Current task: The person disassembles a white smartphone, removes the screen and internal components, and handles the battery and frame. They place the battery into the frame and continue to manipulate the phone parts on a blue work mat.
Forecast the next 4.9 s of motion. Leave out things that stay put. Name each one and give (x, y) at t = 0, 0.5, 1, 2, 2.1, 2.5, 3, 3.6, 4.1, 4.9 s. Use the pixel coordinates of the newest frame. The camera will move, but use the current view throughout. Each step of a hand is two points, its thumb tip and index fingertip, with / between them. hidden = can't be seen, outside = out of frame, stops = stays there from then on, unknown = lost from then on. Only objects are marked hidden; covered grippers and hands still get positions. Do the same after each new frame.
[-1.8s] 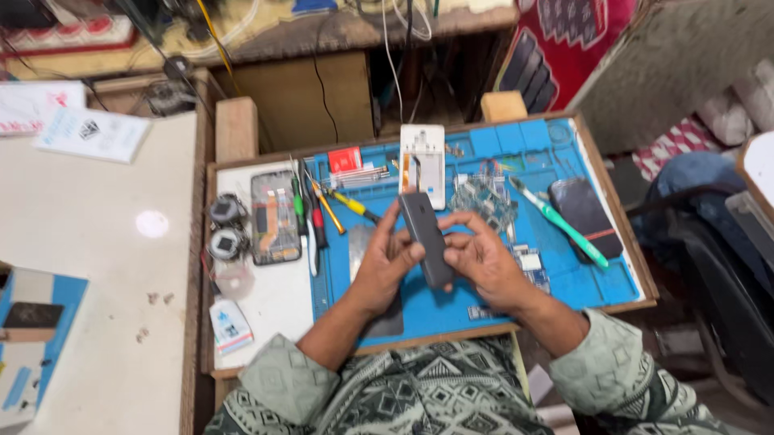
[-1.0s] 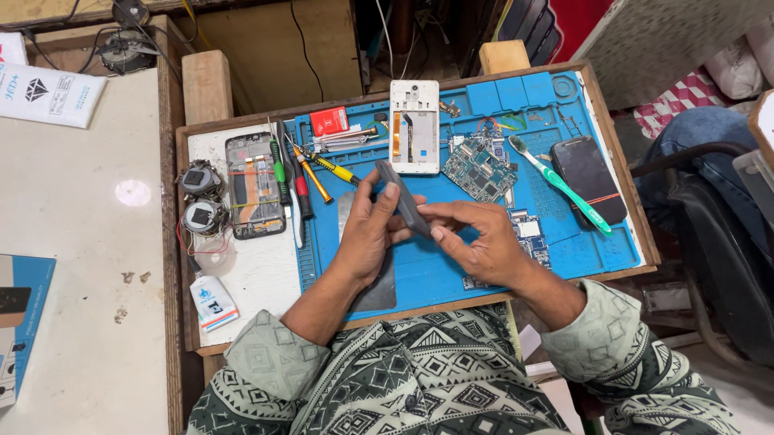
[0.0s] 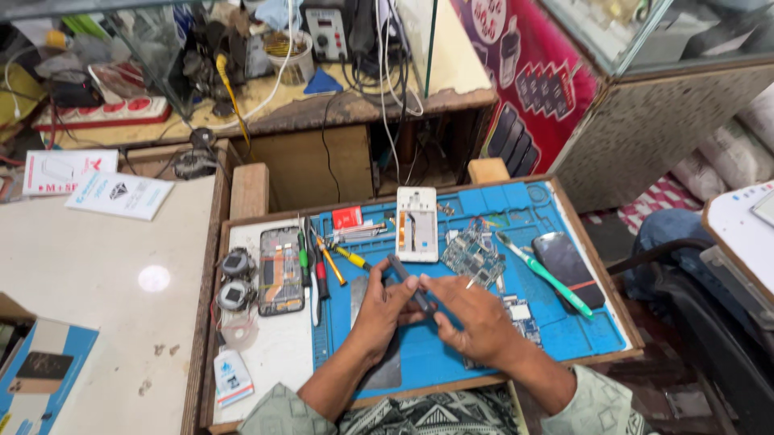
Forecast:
dark grey feature phone: (411, 285) (411, 289) (411, 290) (380, 283) (379, 281) (382, 283) (417, 297) (405, 287) (411, 294) (421, 307)
dark grey phone back cover: (414, 285) (417, 291) (427, 290) (444, 281) (439, 283) (437, 310) stops
black Samsung battery: hidden hidden hidden (387, 298) (385, 296) (388, 296) (421, 312) (409, 299) (414, 306) (434, 308)
left hand: (411, 278)/(398, 260) (416, 289)/(395, 257) (414, 300)/(391, 252) (397, 275)/(388, 247) (392, 270)/(387, 249) (394, 277)/(390, 251) (399, 284)/(415, 253) (371, 270)/(405, 248) (371, 276)/(410, 250) (413, 284)/(423, 264)
right hand: (437, 316)/(427, 279) (438, 331)/(424, 284) (440, 335)/(427, 280) (442, 302)/(442, 287) (439, 309)/(437, 295) (439, 308)/(434, 270) (420, 353)/(423, 287) (422, 345)/(426, 283) (423, 340)/(423, 298) (441, 316)/(449, 313)

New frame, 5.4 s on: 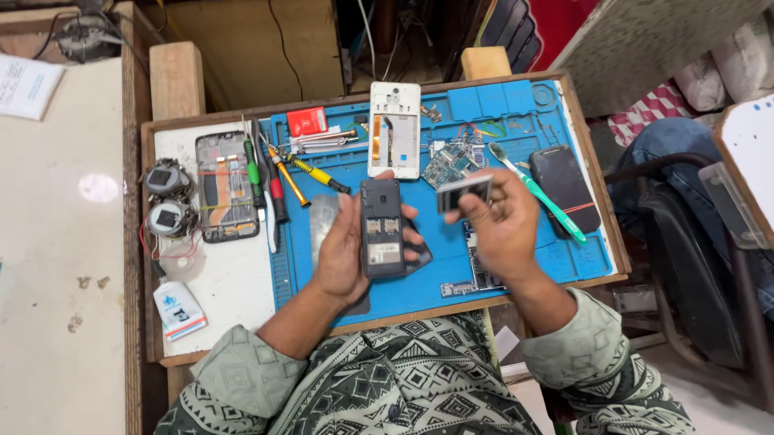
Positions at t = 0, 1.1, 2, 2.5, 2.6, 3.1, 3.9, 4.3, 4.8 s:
dark grey feature phone: (382, 228) (379, 220) (372, 211) (375, 213) (375, 214) (380, 217) (384, 214) (382, 215) (390, 216)
black Samsung battery: (464, 193) (467, 191) (380, 253) (384, 250) (384, 251) (386, 253) (384, 235) (381, 241) (387, 235)
left hand: (342, 197)/(392, 175) (315, 192)/(381, 165) (348, 209)/(360, 168) (360, 212)/(363, 169) (365, 214)/(361, 167) (368, 221)/(373, 170) (317, 198)/(382, 163) (308, 197)/(378, 159) (325, 204)/(389, 163)
right hand: (459, 200)/(466, 184) (473, 195)/(471, 178) (400, 268)/(380, 243) (395, 275)/(381, 236) (397, 272)/(379, 235) (388, 278)/(378, 237) (391, 267)/(389, 244) (387, 266)/(391, 255) (387, 268)/(404, 243)

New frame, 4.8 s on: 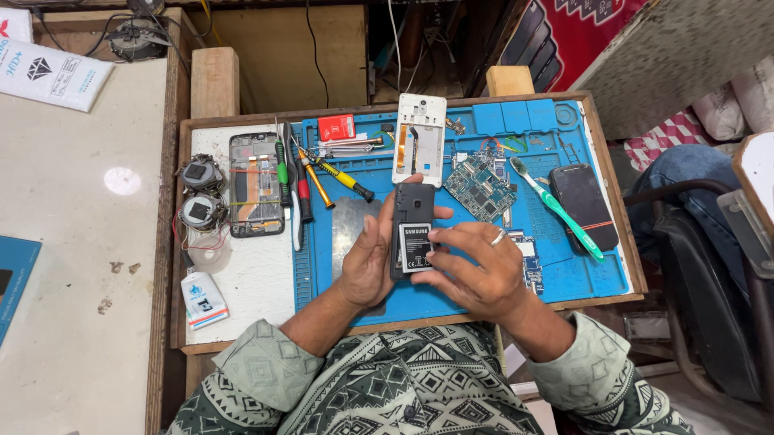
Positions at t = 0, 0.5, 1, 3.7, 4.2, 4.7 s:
dark grey feature phone: (412, 230) (422, 245) (419, 231) (403, 227) stops
black Samsung battery: (416, 248) (428, 246) (462, 231) (447, 261) (442, 251) (427, 250)
left hand: (361, 214)/(421, 178) (428, 250)/(410, 189) (428, 260)/(404, 195) unknown
right hand: (414, 280)/(432, 257) (442, 255)/(443, 242) (461, 233)/(467, 220) (448, 255)/(442, 234) (439, 246)/(438, 230) (427, 245)/(423, 223)

